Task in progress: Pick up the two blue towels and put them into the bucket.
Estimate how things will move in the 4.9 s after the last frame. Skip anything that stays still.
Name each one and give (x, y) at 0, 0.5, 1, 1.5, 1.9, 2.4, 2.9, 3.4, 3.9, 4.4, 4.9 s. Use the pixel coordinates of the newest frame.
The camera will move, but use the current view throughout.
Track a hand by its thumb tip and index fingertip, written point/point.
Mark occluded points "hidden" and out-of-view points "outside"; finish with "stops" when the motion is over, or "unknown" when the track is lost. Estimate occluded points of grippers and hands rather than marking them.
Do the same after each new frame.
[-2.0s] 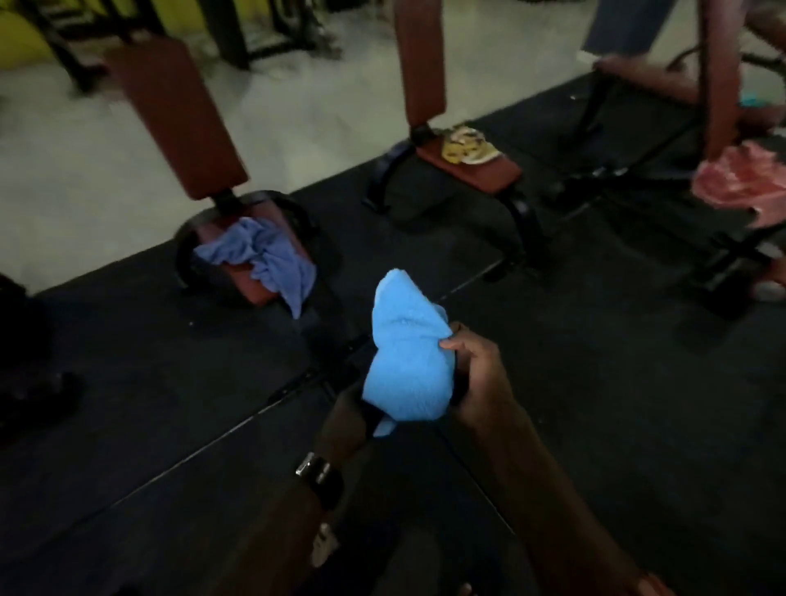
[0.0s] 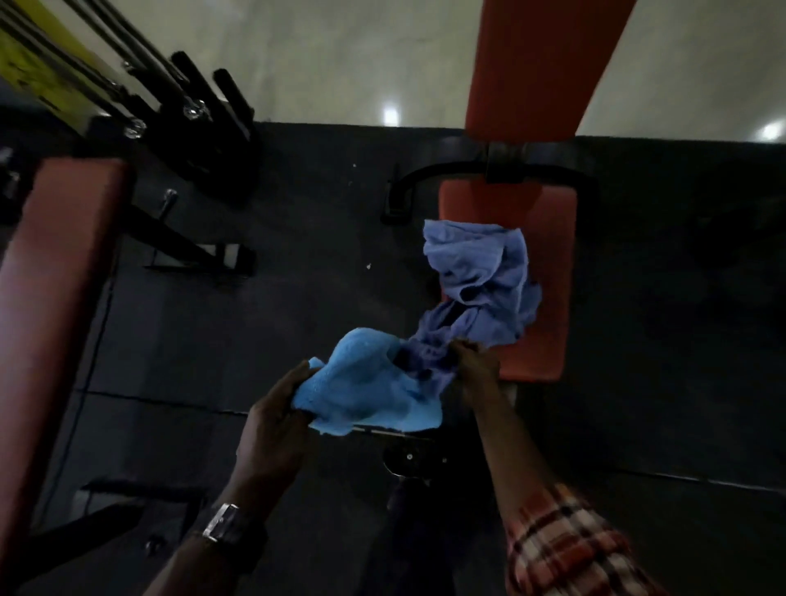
light blue towel: (366, 387) outside outside outside outside outside outside outside outside outside outside
purple-blue towel: (473, 295) outside hidden hidden hidden outside outside outside outside outside outside
left hand: (312, 405)/(336, 367) outside outside unknown
right hand: (451, 356)/(450, 350) (85, 555)/(80, 558) unknown

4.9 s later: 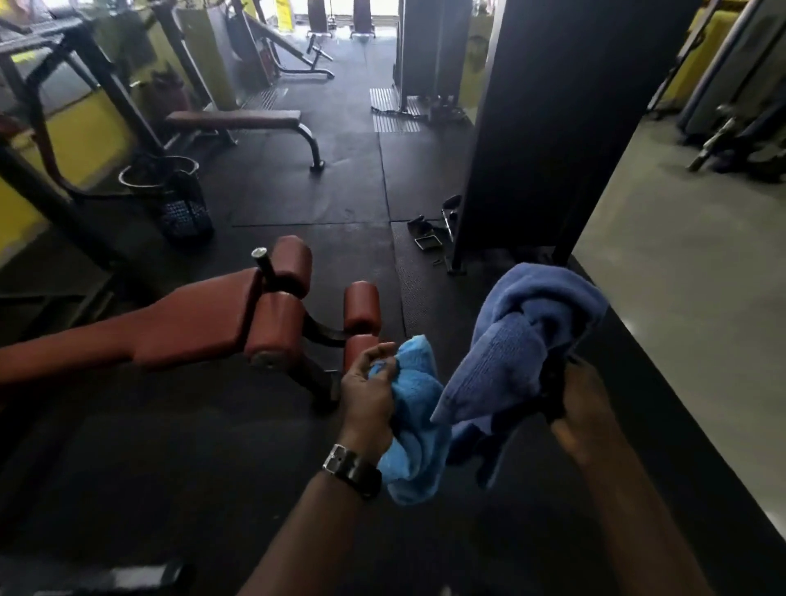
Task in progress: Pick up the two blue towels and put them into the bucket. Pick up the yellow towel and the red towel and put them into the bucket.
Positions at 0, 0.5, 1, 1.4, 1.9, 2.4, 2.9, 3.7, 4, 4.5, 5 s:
light blue towel: (414, 418) (442, 287) (408, 185) (367, 128) (317, 103) (260, 93) (176, 56) (149, 104) (149, 104) (149, 104) hidden
purple-blue towel: (518, 350) (458, 216) (426, 140) (397, 106) (340, 78) (282, 67) (222, 53) (152, 77) (127, 86) (151, 99) hidden
left hand: (397, 362)/(399, 351) (439, 221)/(444, 218) (406, 146)/(406, 149) (365, 100)/(362, 97) (315, 84)/(310, 83) (244, 68)/(239, 67) (160, 38)/(153, 36) (116, 84)/(112, 90) (105, 91)/(99, 94) (124, 90)/(120, 93) (164, 74)/(160, 75)
right hand: (542, 364)/(535, 363) (473, 219)/(471, 218) (430, 139)/(429, 137) (402, 107)/(401, 102) (345, 82)/(346, 76) (289, 72)/(287, 71) (227, 60)/(225, 56) unknown

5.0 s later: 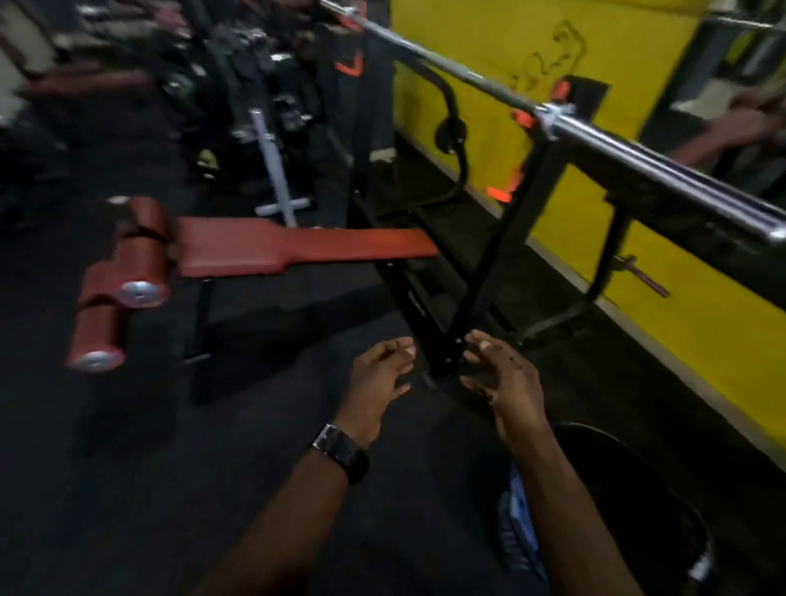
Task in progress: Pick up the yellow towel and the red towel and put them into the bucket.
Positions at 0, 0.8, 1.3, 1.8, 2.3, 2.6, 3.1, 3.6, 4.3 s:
left hand: (413, 353)/(417, 343) outside outside outside outside outside outside outside outside
right hand: (482, 345)/(470, 335) outside outside outside outside outside outside (25, 13)/(24, 12) outside

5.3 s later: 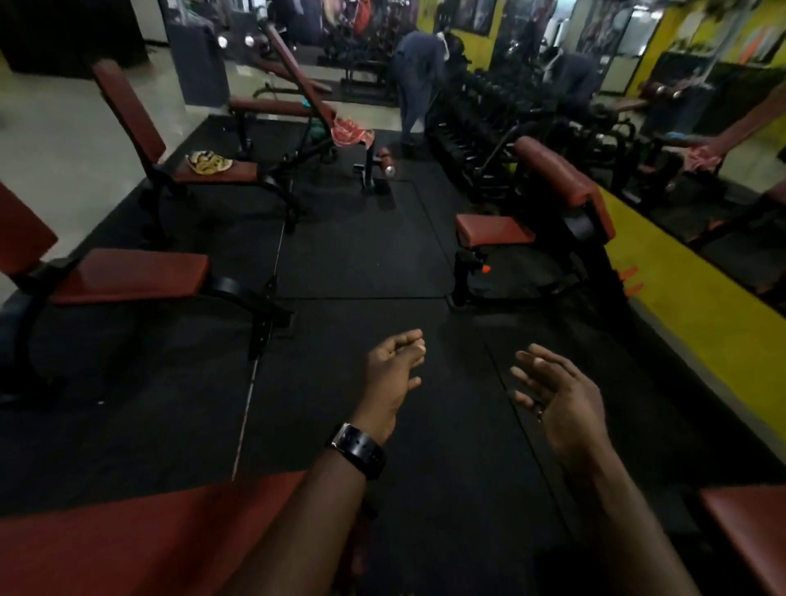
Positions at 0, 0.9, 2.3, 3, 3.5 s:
yellow striped towel: (209, 162) (209, 162) (209, 162) (218, 150) (224, 140)
left hand: (422, 346)/(425, 333) (387, 170)/(384, 165) (254, 102)/(251, 102) unknown
right hand: (538, 362)/(531, 346) (426, 162)/(423, 158) (298, 93)/(295, 91) unknown

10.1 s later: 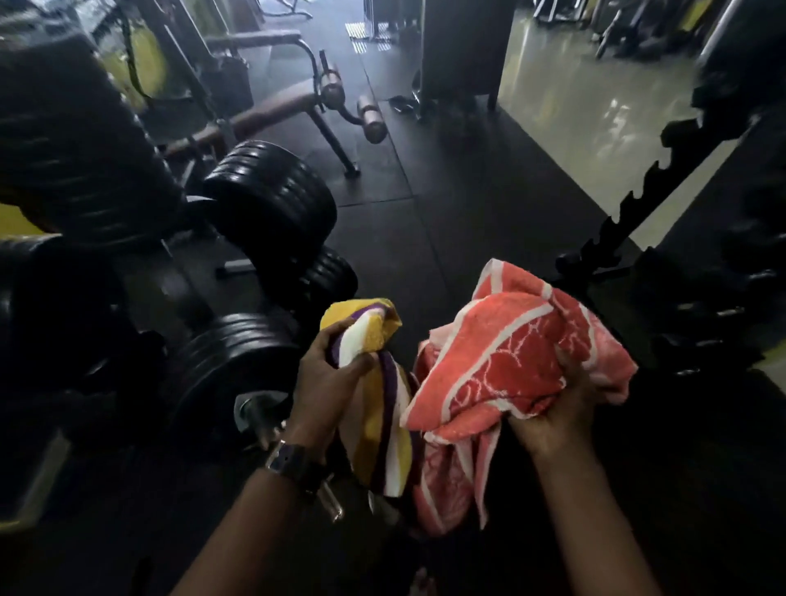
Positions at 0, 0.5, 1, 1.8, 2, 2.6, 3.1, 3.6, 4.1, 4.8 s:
yellow striped towel: (372, 393) (405, 209) (424, 112) (433, 47) (434, 29) (416, 14) (390, 10) (357, 1) outside outside
red patterned towel: (504, 375) (485, 183) (478, 104) hidden hidden (430, 4) outside outside outside outside
left hand: (373, 356)/(358, 321) (399, 182)/(390, 170) (423, 95)/(414, 87) (433, 40)/(429, 29) (434, 19)/(430, 11) (414, 1)/(407, 7) (389, 0)/(386, 1) outside outside outside

